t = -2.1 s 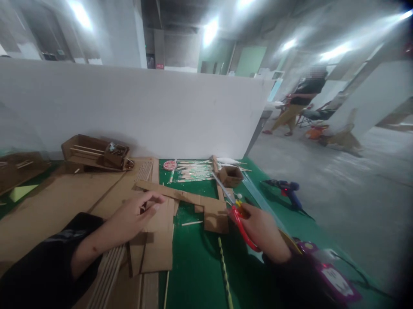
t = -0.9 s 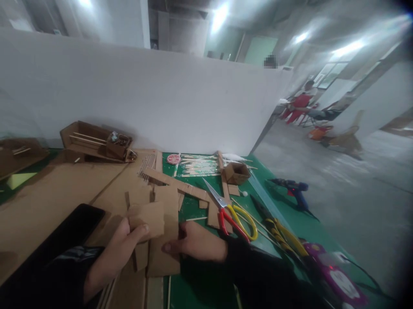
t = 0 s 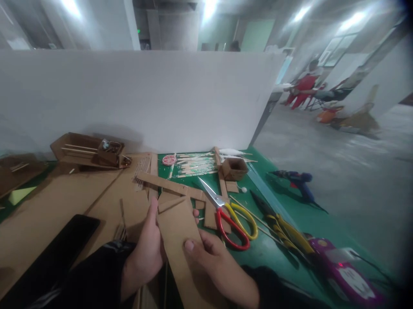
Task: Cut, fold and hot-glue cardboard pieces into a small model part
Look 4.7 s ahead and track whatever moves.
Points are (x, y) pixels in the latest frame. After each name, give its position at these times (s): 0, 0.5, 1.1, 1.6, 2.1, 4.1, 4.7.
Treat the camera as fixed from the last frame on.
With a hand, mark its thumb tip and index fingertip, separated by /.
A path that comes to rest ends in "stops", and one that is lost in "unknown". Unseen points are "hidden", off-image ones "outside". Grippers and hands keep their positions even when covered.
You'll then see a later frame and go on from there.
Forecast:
large cardboard rectangle: (185, 254) (184, 268) (188, 267) (188, 271) (189, 271) (212, 271) (210, 274)
small cardboard square: (171, 202) (173, 207) (178, 207) (180, 210) hidden hidden hidden
left hand: (160, 197)/(191, 201) (159, 205)/(190, 204) (167, 212)/(191, 206) (169, 217)/(197, 213) (171, 218)/(197, 214) (182, 230)/(190, 201) (183, 234)/(192, 207)
right hand: (187, 239)/(175, 239) (189, 252)/(176, 250) (191, 253)/(176, 250) (193, 258)/(178, 263) (193, 258)/(178, 266) (206, 244)/(202, 253) (207, 252)/(197, 252)

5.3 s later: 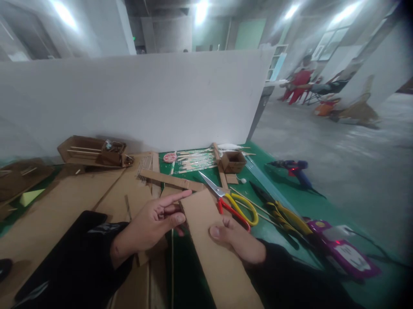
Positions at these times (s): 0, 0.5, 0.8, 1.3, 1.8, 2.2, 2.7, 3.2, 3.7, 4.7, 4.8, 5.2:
large cardboard rectangle: (214, 247) (222, 245) (219, 244) (218, 244) (217, 245) (201, 246) (210, 240) (188, 236) (229, 257) (205, 248) stops
small cardboard square: hidden hidden hidden hidden hidden (173, 221) (185, 232) (156, 225) (198, 246) (195, 243) stops
left hand: (186, 214)/(193, 190) (197, 233)/(194, 188) (198, 232)/(193, 190) (200, 236)/(195, 189) (193, 238)/(194, 200) (176, 235)/(178, 229) (181, 244)/(181, 235) (158, 236)/(155, 227) (192, 252)/(194, 248) (192, 251)/(197, 245) stops
right hand: (209, 229)/(202, 234) (215, 224)/(197, 226) (212, 224)/(196, 230) (212, 224)/(198, 231) (213, 234)/(207, 240) (199, 241)/(202, 235) (229, 242)/(230, 245) (211, 247)/(204, 233) (254, 264)/(243, 239) (216, 250)/(210, 247) stops

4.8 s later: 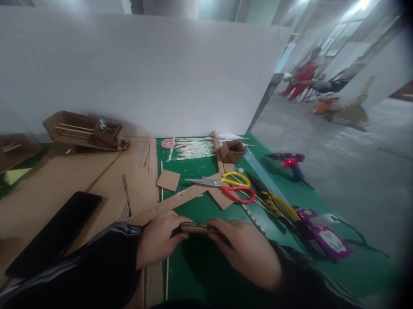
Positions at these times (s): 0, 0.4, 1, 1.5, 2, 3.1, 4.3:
large cardboard rectangle: (202, 230) (202, 229) (200, 228) (200, 230) (200, 230) (206, 228) (186, 202)
small cardboard square: (194, 225) (195, 224) (194, 222) (196, 224) (194, 224) (196, 216) (183, 253)
left hand: (190, 232)/(194, 227) (188, 232)/(192, 225) (188, 232)/(192, 220) (184, 234)/(191, 227) (185, 234)/(191, 226) (192, 228)/(194, 220) (182, 207)/(186, 197)
right hand: (213, 232)/(207, 230) (213, 230)/(208, 229) (214, 230)/(208, 227) (215, 233)/(214, 235) (209, 230)/(208, 233) (225, 233)/(221, 225) (238, 197)/(233, 188)

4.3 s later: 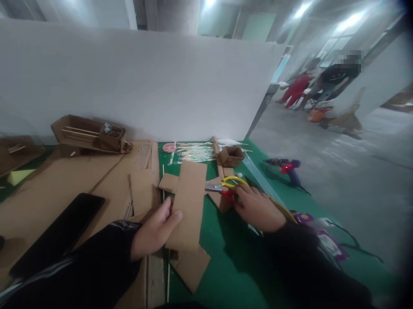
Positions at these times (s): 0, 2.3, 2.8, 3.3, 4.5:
red and yellow handled scissors: (227, 189) hidden (200, 221) stops
large cardboard rectangle: (188, 204) (167, 172) (170, 175) stops
left hand: (184, 208)/(188, 199) (174, 181)/(161, 158) (176, 185)/(164, 160) (177, 186)/(164, 162) (178, 186)/(166, 164)

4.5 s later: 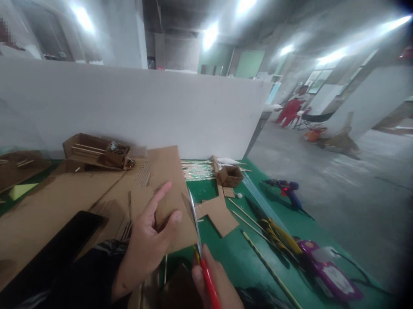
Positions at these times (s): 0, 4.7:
red and yellow handled scissors: (200, 249) (233, 228)
right hand: (194, 263)/(191, 249) (187, 293)/(188, 268)

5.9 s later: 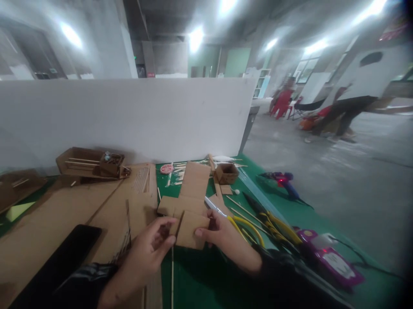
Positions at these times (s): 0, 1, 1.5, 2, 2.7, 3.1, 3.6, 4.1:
large cardboard rectangle: (194, 196) (186, 206) (184, 205) (184, 205) (184, 207) (184, 207) (184, 206) (195, 204)
small cardboard square: (192, 230) (182, 238) (183, 238) (184, 238) (185, 238) (185, 239) (185, 239) (184, 235)
left hand: (173, 233)/(175, 222) (179, 243)/(180, 232) (178, 243)/(180, 232) (177, 241)/(180, 226) (178, 243)/(182, 227) (178, 243)/(182, 228) (179, 244)/(184, 228) (176, 240)/(175, 216)
right hand: (195, 231)/(199, 221) (189, 239)/(187, 239) (191, 240)/(184, 236) (192, 239)/(185, 234) (194, 238)/(187, 238) (194, 239)/(186, 236) (194, 239)/(186, 236) (191, 241)/(197, 252)

